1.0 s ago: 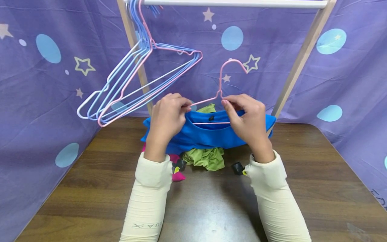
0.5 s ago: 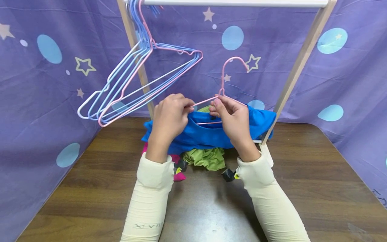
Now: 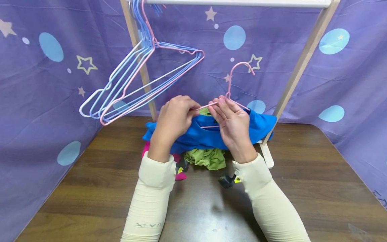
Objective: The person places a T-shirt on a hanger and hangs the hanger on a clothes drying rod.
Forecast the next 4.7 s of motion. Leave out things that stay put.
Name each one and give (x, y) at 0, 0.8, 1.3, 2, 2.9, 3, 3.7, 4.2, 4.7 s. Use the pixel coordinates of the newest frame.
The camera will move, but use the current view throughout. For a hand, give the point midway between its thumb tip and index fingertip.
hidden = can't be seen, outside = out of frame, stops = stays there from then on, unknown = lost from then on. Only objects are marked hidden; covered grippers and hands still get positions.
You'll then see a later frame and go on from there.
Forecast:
blue T-shirt: (204, 138) (202, 138) (207, 132) (226, 122) (273, 115) (275, 113) (280, 117) (278, 127) (276, 128)
pink wire hanger: (227, 99) (217, 102) (222, 83) (257, 48) (306, 32) (309, 30) (315, 32) (311, 44) (308, 47)
left hand: (195, 110) (146, 81) (132, 81) (127, 86) stops
right hand: (216, 98) (205, 103) (210, 86) (244, 53) (300, 36) (303, 34) (310, 44) (306, 61) (305, 62)

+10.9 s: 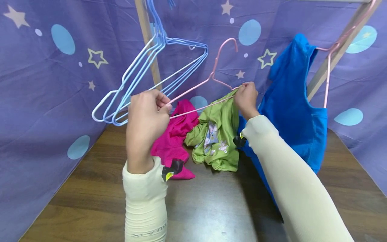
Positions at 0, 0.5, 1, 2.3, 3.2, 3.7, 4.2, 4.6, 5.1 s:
pink wire hanger: (210, 83) (214, 83) (218, 84) (217, 88) (218, 86) (226, 85) (221, 83) (219, 84) (224, 86)
left hand: (165, 104) (168, 104) (171, 104) (169, 107) (169, 106) (173, 105) (170, 103) (166, 101) (171, 101)
right hand: (239, 86) (242, 87) (246, 87) (243, 98) (252, 97) (256, 93) (254, 93) (244, 96) (240, 93)

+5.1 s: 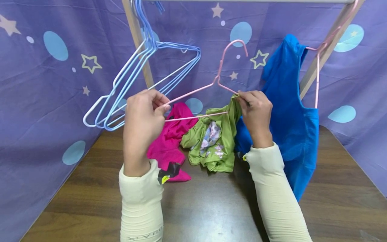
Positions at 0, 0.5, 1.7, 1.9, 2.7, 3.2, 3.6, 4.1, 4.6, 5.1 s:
pink wire hanger: (215, 87) (219, 90) (224, 93) (226, 93) (228, 92) (230, 91) (229, 91) (233, 89) (235, 88) (240, 87)
green T-shirt: (215, 136) (214, 136) (212, 136) (213, 136) (217, 141) (218, 144) (218, 152) (221, 150) (219, 147) (216, 138)
left hand: (163, 104) (168, 106) (174, 108) (178, 106) (215, 119) (222, 129) (224, 139) (221, 147) (216, 143) (204, 137)
right hand: (232, 94) (229, 92) (222, 90) (223, 90) (227, 89) (228, 88) (227, 88) (231, 87) (232, 87) (237, 87)

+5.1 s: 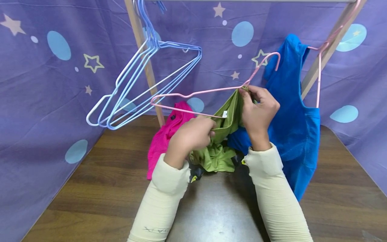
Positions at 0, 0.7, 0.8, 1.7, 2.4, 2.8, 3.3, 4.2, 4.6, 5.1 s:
pink wire hanger: (242, 87) (246, 87) (248, 87) (255, 85) (257, 86) (257, 87) (253, 88) (246, 89) (253, 86) (246, 89)
green T-shirt: (218, 138) (215, 135) (214, 135) (204, 128) (199, 125) (199, 125) (199, 125) (201, 126) (198, 118) (196, 120)
left hand: (206, 137) (197, 128) (196, 126) (186, 106) (180, 100) (179, 100) (178, 101) (184, 100) (166, 105) (159, 95)
right hand: (238, 86) (243, 85) (244, 85) (252, 85) (256, 87) (254, 88) (251, 89) (244, 89) (250, 87) (244, 89)

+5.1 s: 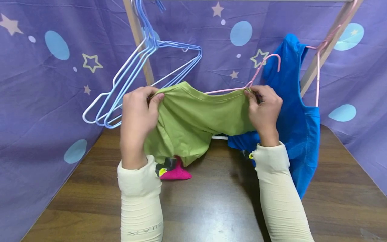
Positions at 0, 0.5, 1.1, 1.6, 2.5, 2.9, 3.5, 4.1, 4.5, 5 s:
pink wire hanger: (245, 88) (247, 87) (242, 88) (244, 87) (240, 88) (237, 89) (232, 90) (227, 91) (220, 89) (211, 84)
green T-shirt: (195, 120) (195, 122) (198, 128) (198, 126) (201, 128) (202, 128) (204, 128) (202, 128) (198, 127) (194, 125)
left hand: (158, 95) (164, 97) (172, 100) (170, 97) (182, 102) (187, 102) (192, 103) (187, 102) (179, 99) (170, 97)
right hand: (243, 89) (245, 87) (239, 88) (240, 88) (236, 88) (234, 89) (229, 90) (224, 92) stops

